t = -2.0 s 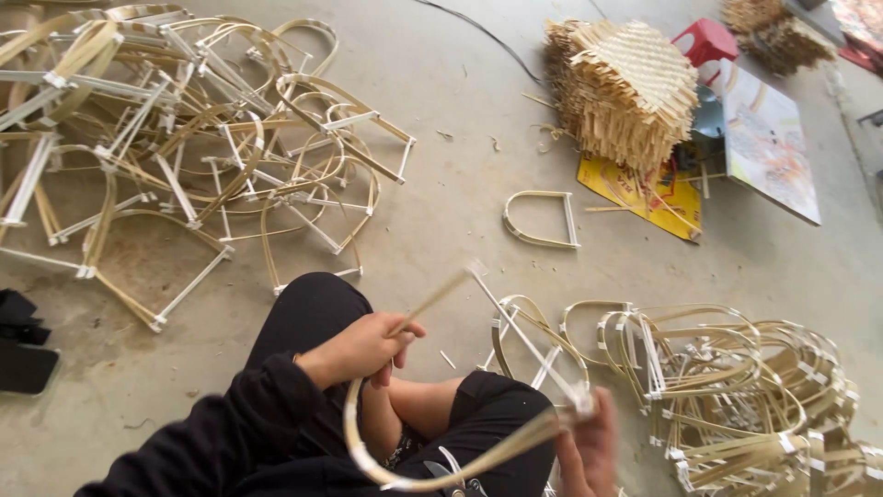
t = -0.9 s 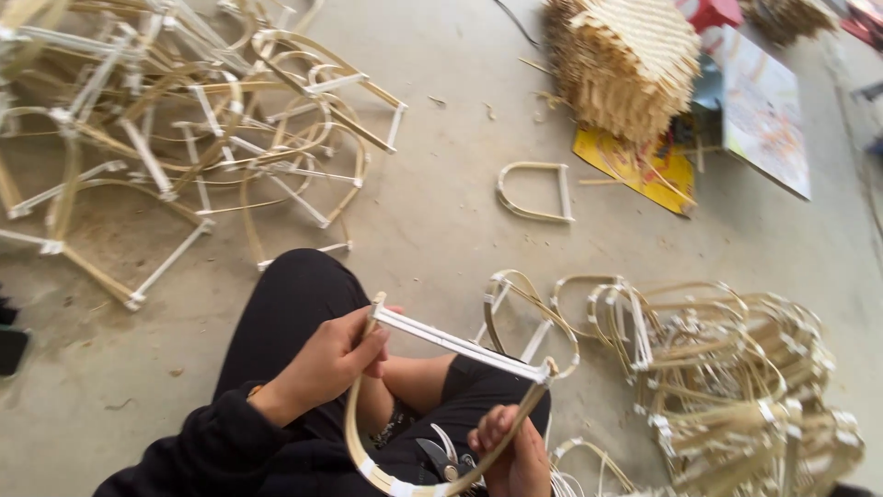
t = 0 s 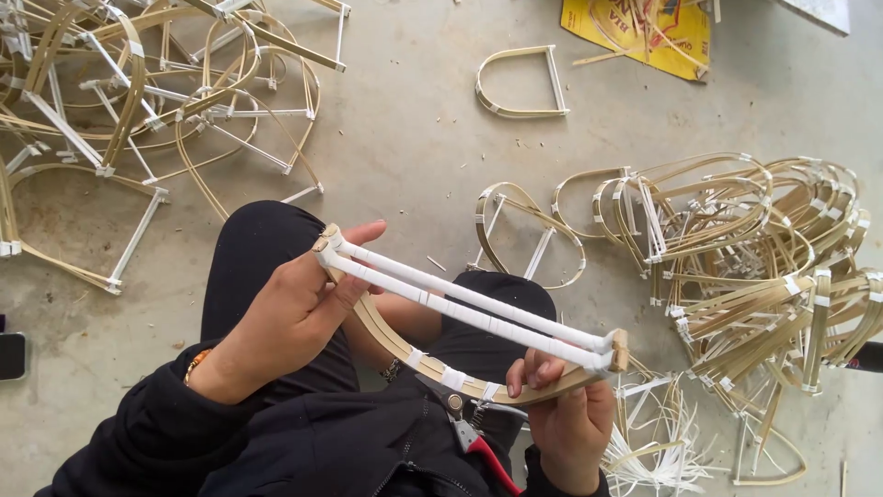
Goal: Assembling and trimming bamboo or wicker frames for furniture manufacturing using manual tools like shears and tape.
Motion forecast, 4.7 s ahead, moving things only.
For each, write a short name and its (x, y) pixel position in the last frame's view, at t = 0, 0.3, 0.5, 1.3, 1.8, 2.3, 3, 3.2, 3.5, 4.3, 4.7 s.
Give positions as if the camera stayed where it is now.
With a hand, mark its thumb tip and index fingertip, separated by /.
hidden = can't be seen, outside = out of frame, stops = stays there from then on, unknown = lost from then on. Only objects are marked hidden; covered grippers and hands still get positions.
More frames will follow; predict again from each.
U-shaped bamboo frame with white crossbar: (462, 329) (449, 310) (320, 208) (231, 53) stops
U-shaped bamboo frame with white crossbar: (528, 237) (528, 237) (528, 237) (536, 238) (621, 256) (423, 324) (431, 330) (433, 325) (430, 316) (174, 173) (174, 173)
left hand: (363, 279)/(379, 230) (357, 275)/(365, 243) (241, 209)/(251, 199) (260, 233)/(273, 233) (298, 219)/(319, 232) (382, 250)/(394, 236) (368, 255)/(366, 207) (366, 248)/(376, 211) (366, 234)/(376, 198) (298, 269)/(267, 226) (301, 263)/(273, 221)
right hand: (581, 387)/(546, 375) (563, 337)/(544, 313) (593, 303)/(598, 282) (550, 234)/(557, 243) (593, 328)/(589, 321) (483, 373)/(531, 323) (498, 376)/(534, 328) (487, 387)/(527, 335) (480, 386)/(520, 335) (467, 239)/(484, 222) (467, 233)/(479, 224)

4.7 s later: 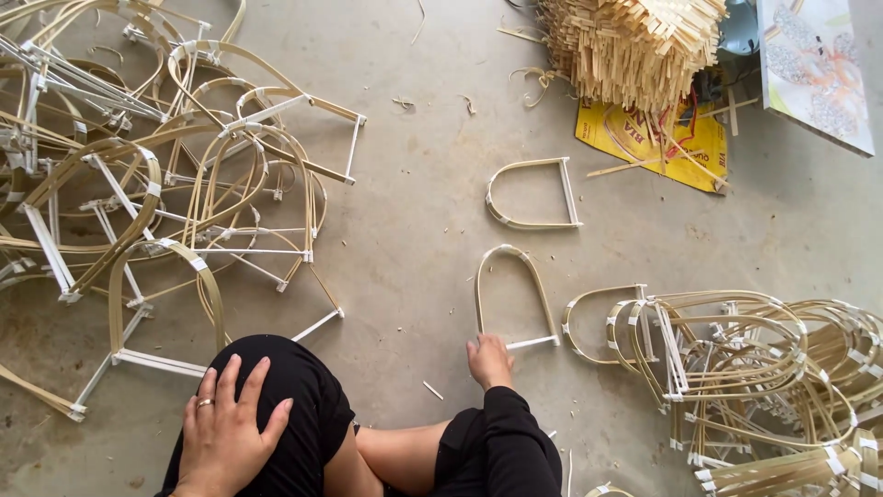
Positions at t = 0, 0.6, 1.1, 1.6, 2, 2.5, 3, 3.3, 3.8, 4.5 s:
U-shaped bamboo frame with white crossbar: (515, 301) outside outside outside outside outside outside outside outside outside
left hand: (286, 408)/(262, 358) (443, 439)/(478, 412) (367, 417)/(383, 401) (358, 447)/(371, 406) (362, 454)/(371, 413) (367, 455)/(377, 418) outside outside outside/(386, 467) outside
right hand: (468, 349)/(481, 339) outside/(566, 454) outside outside outside outside/(503, 490) (481, 487)/(475, 445) (477, 486)/(468, 452) outside/(431, 478) outside/(393, 482)

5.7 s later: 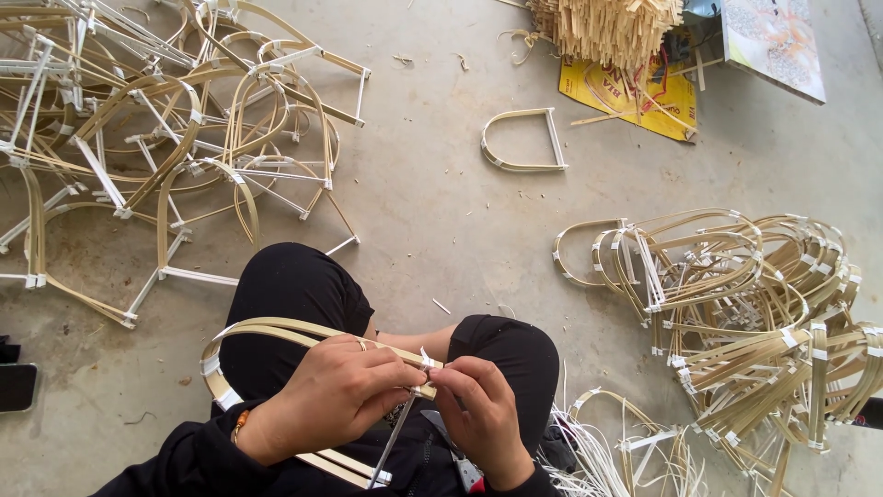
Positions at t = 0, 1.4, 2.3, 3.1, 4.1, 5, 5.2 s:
U-shaped bamboo frame with white crossbar: (317, 398) (324, 394) (320, 395) (317, 388) (297, 277) stops
left hand: (411, 397)/(416, 382) (420, 359)/(430, 348) (425, 348)/(425, 340) (415, 358)/(426, 350) (331, 254)/(324, 225) (331, 257)/(320, 219) (314, 257)/(312, 223)
right hand: (437, 382)/(436, 371) (453, 368)/(457, 364) (457, 361)/(460, 356) (437, 346)/(436, 351) (431, 333)/(425, 335) stops

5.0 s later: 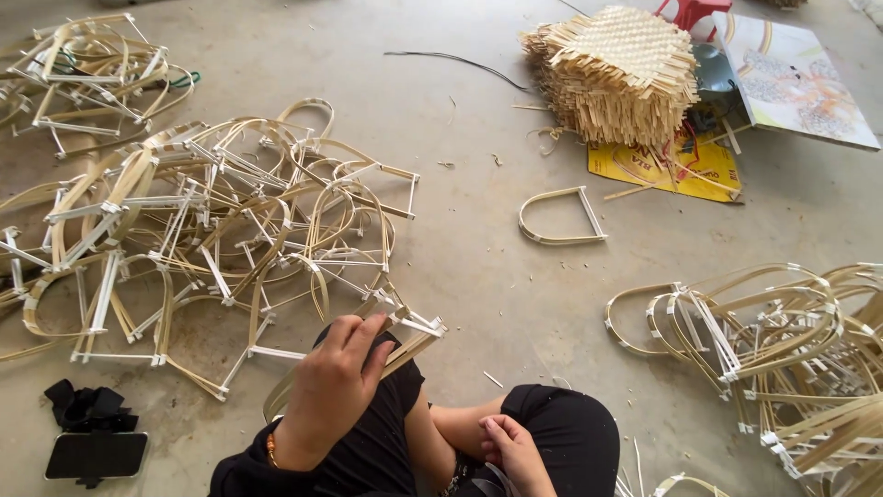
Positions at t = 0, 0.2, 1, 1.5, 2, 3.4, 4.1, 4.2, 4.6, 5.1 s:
U-shaped bamboo frame with white crossbar: (359, 362) (358, 367) (443, 415) (417, 397) (368, 452) (365, 463) (373, 461) stops
left hand: (391, 348)/(382, 315) (377, 348)/(376, 319) (467, 414)/(477, 374) (442, 398)/(461, 361) (449, 425)/(464, 413) (459, 424)/(464, 415) (467, 432)/(474, 412) (470, 438)/(469, 407) (467, 438)/(461, 405) (460, 420)/(465, 413)
right hand: (490, 422)/(483, 426) (485, 424)/(477, 428) (487, 433)/(481, 413) (480, 461)/(471, 447) (486, 439)/(479, 412) (446, 454)/(448, 449) (497, 397)/(485, 402) (491, 395)/(483, 407) (481, 419)/(482, 415) (468, 457)/(457, 449)

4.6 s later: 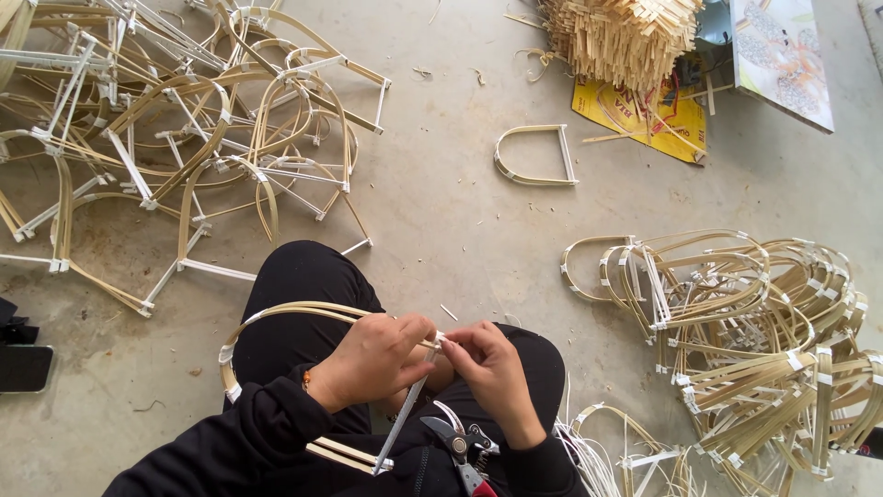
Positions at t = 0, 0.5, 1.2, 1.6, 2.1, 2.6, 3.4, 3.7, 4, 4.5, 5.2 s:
left hand: (430, 368)/(428, 337) (424, 350)/(430, 344) (425, 348)/(436, 347) (423, 350)/(430, 349) (415, 344)/(430, 349) (406, 346)/(435, 353) (429, 353)/(438, 352) (427, 371)/(434, 351) (433, 349)/(428, 339) (430, 364)/(428, 359) (433, 371)/(435, 364)
right hand: (444, 349)/(445, 345) (424, 384)/(414, 374) (445, 371)/(451, 361) (423, 364)/(426, 363) (425, 376)/(417, 358) (447, 370)/(437, 357) (446, 406)/(446, 393) (437, 409)/(429, 390) (444, 399)/(435, 382) (440, 342)/(428, 341) (437, 350)/(431, 370)

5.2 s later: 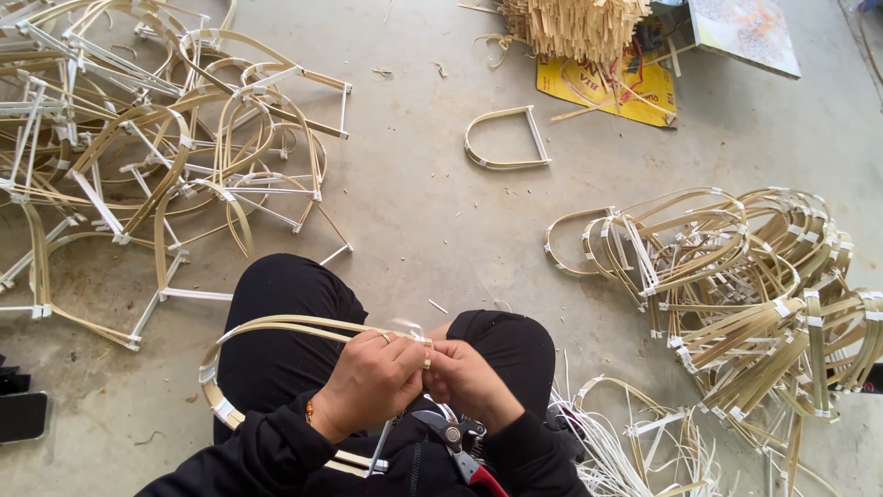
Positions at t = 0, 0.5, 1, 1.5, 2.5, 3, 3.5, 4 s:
left hand: (417, 367)/(418, 360) (424, 367)/(421, 363) (419, 350)/(422, 338) (413, 344)/(418, 340) (408, 374)/(404, 363) (410, 396)/(410, 381) stops
right hand: (426, 347)/(422, 367) (431, 318)/(435, 323) (432, 348)/(437, 349) (421, 389)/(420, 377) (432, 387)/(421, 371) (421, 353)/(398, 349) (431, 355)/(418, 354) (436, 370)/(427, 380)

